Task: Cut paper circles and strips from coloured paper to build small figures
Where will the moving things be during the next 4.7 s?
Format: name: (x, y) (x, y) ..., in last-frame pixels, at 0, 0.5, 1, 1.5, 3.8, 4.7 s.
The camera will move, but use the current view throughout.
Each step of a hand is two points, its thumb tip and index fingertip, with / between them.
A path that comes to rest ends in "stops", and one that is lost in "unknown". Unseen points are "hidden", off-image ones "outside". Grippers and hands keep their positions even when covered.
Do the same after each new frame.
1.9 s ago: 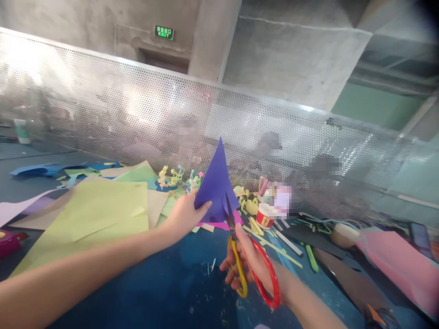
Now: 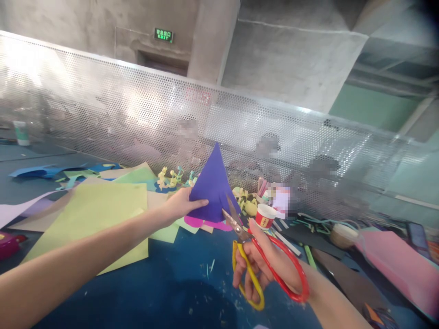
red and yellow handled scissors: (251, 247) (247, 245) (244, 244) (245, 245) (242, 245) (233, 253)
left hand: (210, 201)/(210, 195) (219, 206)/(219, 201) (220, 207)/(220, 201) (220, 207)/(221, 202) (201, 199)/(208, 193) (210, 201)/(211, 203)

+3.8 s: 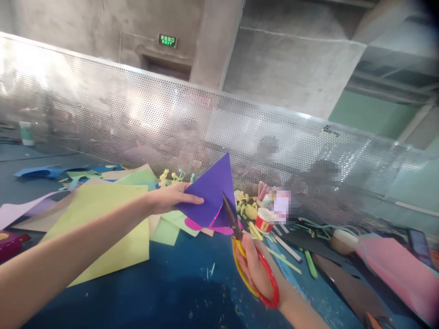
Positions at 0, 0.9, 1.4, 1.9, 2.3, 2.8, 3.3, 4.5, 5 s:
purple triangular paper sheet: (213, 196) (216, 190) (224, 200) (225, 200) (226, 198) (225, 198) (223, 198) (217, 200) (217, 207)
red and yellow handled scissors: (244, 249) (235, 256) (240, 252) (243, 250) (244, 248) (244, 249) (242, 252) (237, 256) (234, 256)
left hand: (204, 202)/(211, 196) (212, 204)/(213, 206) (219, 216)/(220, 224) (220, 214)/(220, 225) (218, 210)/(218, 220) (217, 207)/(215, 216) (211, 205)/(210, 213) (217, 207)/(215, 207) (216, 211)/(213, 213)
right hand: (237, 233)/(253, 264) (240, 236)/(231, 269) (246, 232)/(231, 262) unknown

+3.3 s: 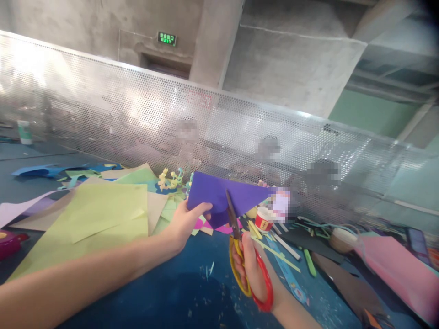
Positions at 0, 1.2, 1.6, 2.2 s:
purple triangular paper sheet: (222, 196) (216, 199) (216, 206) (222, 208)
red and yellow handled scissors: (241, 250) (235, 254) (233, 255) (237, 253)
left hand: (210, 203)/(208, 212) (216, 205)/(214, 206) (215, 210)/(212, 212) (223, 214)/(219, 218)
right hand: (238, 230)/(243, 262) (236, 233)/(234, 270) (239, 232)/(229, 270) (239, 231)/(232, 266)

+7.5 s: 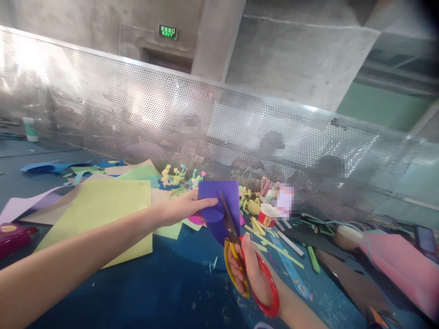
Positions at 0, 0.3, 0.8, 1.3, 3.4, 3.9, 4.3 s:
left hand: (220, 200)/(220, 207) (218, 200)/(219, 209) (216, 201)/(211, 215) (220, 199)/(220, 203) (225, 204)/(222, 210) (221, 202)/(220, 207) (217, 195)/(216, 201)
right hand: (231, 238)/(224, 263) (238, 236)/(241, 272) (234, 235)/(237, 271) (243, 230)/(234, 268) unknown

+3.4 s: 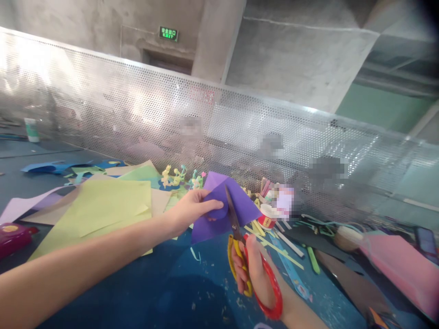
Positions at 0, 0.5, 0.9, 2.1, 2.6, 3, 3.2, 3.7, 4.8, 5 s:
purple triangular paper sheet: (222, 208) (219, 207) (216, 204) (221, 206) (221, 206) (223, 203) (223, 204) (225, 204) (218, 196) (220, 198)
left hand: (224, 204)/(222, 210) (221, 202)/(220, 207) (216, 196)/(216, 201) (222, 214)/(219, 220) (221, 212)/(219, 217) (222, 207)/(217, 216) (221, 208)/(216, 217) (221, 211)/(215, 220) (215, 202)/(211, 210) (217, 205)/(212, 213)

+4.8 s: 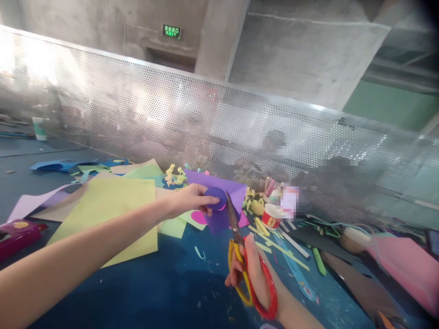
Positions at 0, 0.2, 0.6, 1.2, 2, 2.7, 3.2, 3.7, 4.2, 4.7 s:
purple triangular paper sheet: (224, 196) (226, 197) (226, 199) (224, 208) (227, 219) (226, 234) (227, 229) (227, 219) (221, 216) (228, 226)
red and yellow handled scissors: (243, 252) (243, 251) (245, 252) (246, 248) (267, 240) (252, 261) (257, 264) stops
small purple paper circle: (216, 198) (218, 202) (218, 203) (216, 204) (204, 216) (198, 217) (198, 209) (199, 206) (193, 201) (204, 216)
left hand: (221, 201)/(216, 209) (223, 205)/(218, 213) (223, 207)/(214, 213) (221, 208)/(220, 214) (208, 218)/(209, 216) (200, 224)/(203, 221) (207, 208)/(204, 208) (207, 205)/(207, 202) (200, 198)/(200, 193) (212, 212)/(215, 209)
right hand: (246, 234)/(240, 271) (246, 234)/(241, 270) (240, 234)/(243, 267) (234, 235)/(246, 261) (250, 245)/(258, 236) (245, 258)/(242, 246) (244, 233)/(249, 249) (248, 231)/(249, 238) (248, 234)/(254, 254) (248, 233)/(251, 228)

